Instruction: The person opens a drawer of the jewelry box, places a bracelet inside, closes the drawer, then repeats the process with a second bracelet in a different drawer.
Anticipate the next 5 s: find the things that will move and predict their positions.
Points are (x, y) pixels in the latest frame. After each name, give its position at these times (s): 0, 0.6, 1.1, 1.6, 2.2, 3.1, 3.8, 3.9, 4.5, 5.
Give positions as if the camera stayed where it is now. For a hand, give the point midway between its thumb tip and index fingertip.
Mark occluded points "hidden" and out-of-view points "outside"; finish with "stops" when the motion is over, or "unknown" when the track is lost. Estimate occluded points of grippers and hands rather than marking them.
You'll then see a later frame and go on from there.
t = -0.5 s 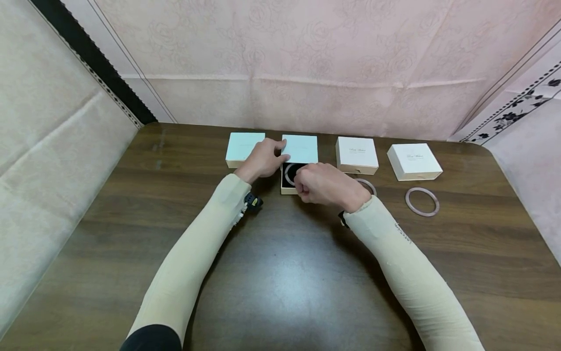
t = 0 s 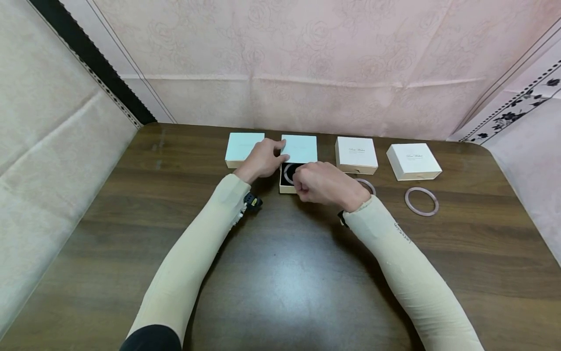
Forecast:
right hand: (304, 194) (302, 192) (302, 191) (302, 189) (302, 188) (304, 184) (304, 182) stops

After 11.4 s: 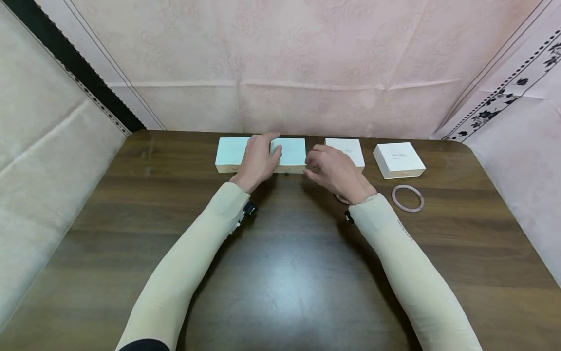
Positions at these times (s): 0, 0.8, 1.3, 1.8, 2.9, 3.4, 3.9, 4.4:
left hand: (279, 140) (316, 146) (329, 148) (334, 153) (333, 156) (331, 164) stops
right hand: (304, 169) (328, 171) (338, 173) (343, 174) (347, 174) (349, 175) stops

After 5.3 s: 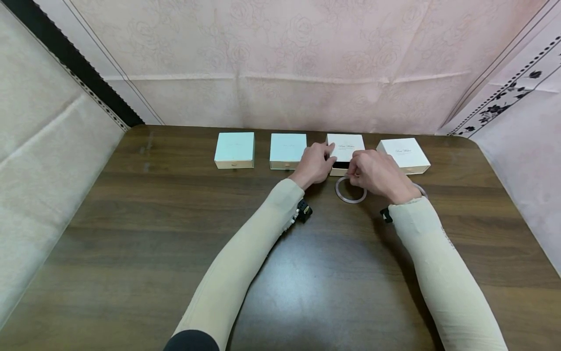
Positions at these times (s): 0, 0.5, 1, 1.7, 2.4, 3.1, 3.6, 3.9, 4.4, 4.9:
right hand: (351, 179) (353, 182) (353, 183) (353, 184) (354, 185) (355, 188) stops

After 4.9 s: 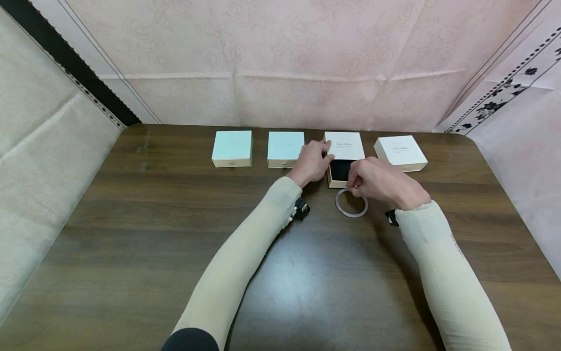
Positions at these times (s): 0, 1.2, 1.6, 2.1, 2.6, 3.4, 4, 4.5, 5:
pale lilac bangle bracelet: (352, 203) (352, 203) (351, 202) (350, 203) (354, 202) (356, 190) (350, 179) (348, 172) (347, 169)
right hand: (352, 190) (357, 217) (358, 219) (356, 219) (363, 216) (363, 205) (358, 192) (356, 184) (353, 178)

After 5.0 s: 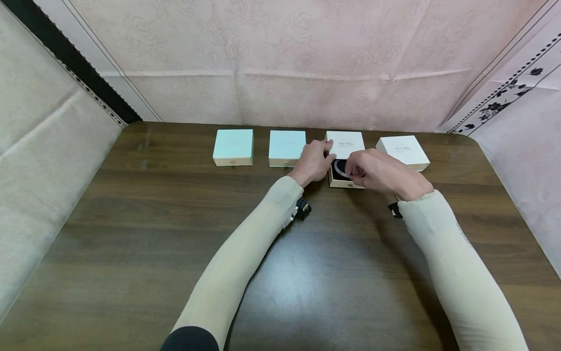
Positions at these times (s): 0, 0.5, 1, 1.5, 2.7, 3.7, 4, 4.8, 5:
right hand: (355, 178) (347, 178) (350, 179) (360, 188) (359, 189) (357, 185) (358, 183) (356, 179) (356, 178)

